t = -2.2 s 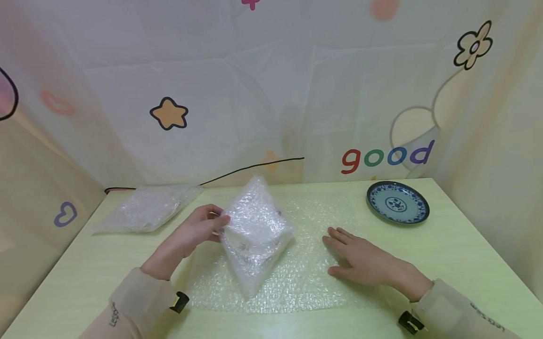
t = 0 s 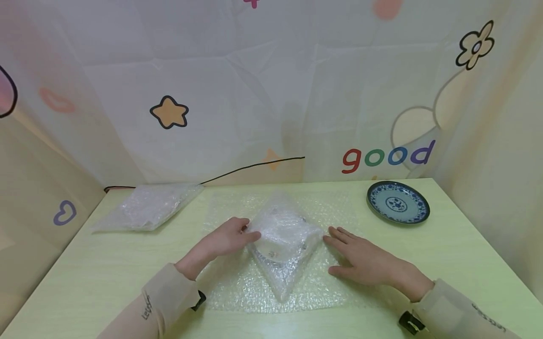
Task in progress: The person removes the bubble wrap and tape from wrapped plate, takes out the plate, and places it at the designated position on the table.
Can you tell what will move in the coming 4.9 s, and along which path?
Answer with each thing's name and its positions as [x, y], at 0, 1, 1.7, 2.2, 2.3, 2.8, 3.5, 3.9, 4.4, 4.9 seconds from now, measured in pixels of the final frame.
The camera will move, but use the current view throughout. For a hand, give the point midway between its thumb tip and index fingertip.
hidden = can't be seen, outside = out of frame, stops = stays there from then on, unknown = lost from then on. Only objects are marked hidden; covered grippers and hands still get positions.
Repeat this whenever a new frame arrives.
left hand: [258, 231] [271, 226] [277, 233] stops
right hand: [325, 247] [322, 242] [312, 241] [310, 242] [310, 242] [309, 242] [310, 240] [310, 238] stops

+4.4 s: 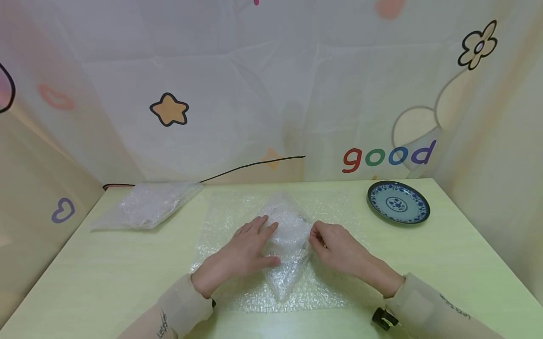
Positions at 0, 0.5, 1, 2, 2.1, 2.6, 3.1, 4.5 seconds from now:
clear bubble wrap sheet: [284, 244] [284, 244] [284, 243] [281, 243] [281, 243] [280, 241] [277, 240] [274, 239]

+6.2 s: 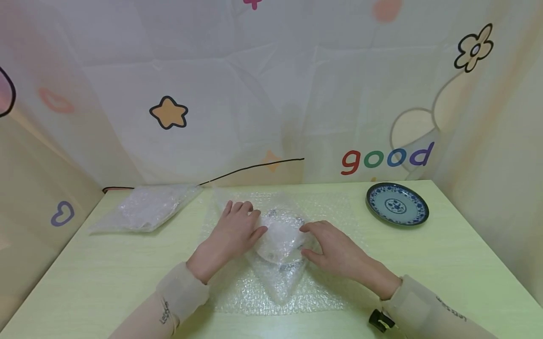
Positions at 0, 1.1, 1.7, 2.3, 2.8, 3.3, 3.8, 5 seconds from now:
clear bubble wrap sheet: [273, 244] [270, 245] [269, 247] [266, 248] [264, 249] [263, 249] stops
left hand: [265, 219] [266, 231] [258, 238] [245, 249] [239, 252] [236, 255] [233, 256] [243, 248]

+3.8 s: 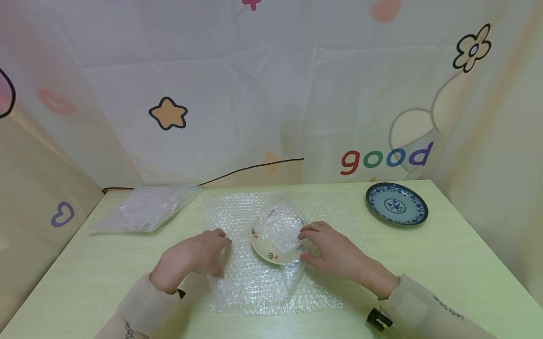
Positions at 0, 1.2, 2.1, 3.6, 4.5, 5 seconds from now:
left hand: [233, 256] [243, 248] unknown
right hand: [301, 244] [300, 243] [299, 240] [291, 233] [279, 241] [288, 231]

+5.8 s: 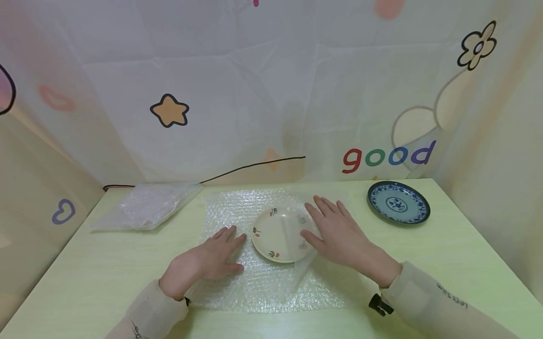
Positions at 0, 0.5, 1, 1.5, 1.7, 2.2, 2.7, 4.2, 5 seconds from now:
clear bubble wrap sheet: [265, 248] [268, 247] [270, 246] [274, 246] [275, 246] [278, 246] [280, 246] [285, 246] [288, 247]
right hand: [305, 216] [310, 213] [315, 213] [321, 214] [321, 216] [326, 216] [331, 225] [351, 243] [347, 246]

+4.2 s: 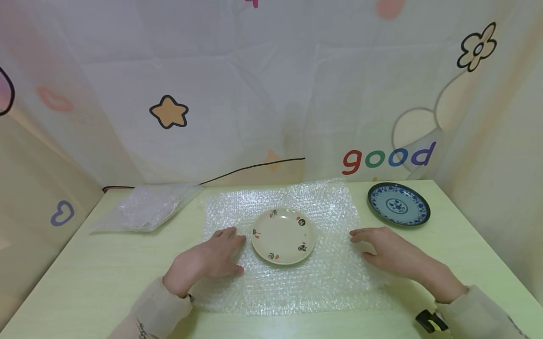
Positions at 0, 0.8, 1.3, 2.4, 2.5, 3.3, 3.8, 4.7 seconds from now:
cream plate with small floral pattern: [283, 236] [283, 236] [283, 236] [283, 237] [283, 237] [286, 237] [290, 238] [314, 228]
right hand: [351, 244] [347, 247] [334, 237] [309, 225] [309, 225] [312, 226] [316, 227] [338, 220]

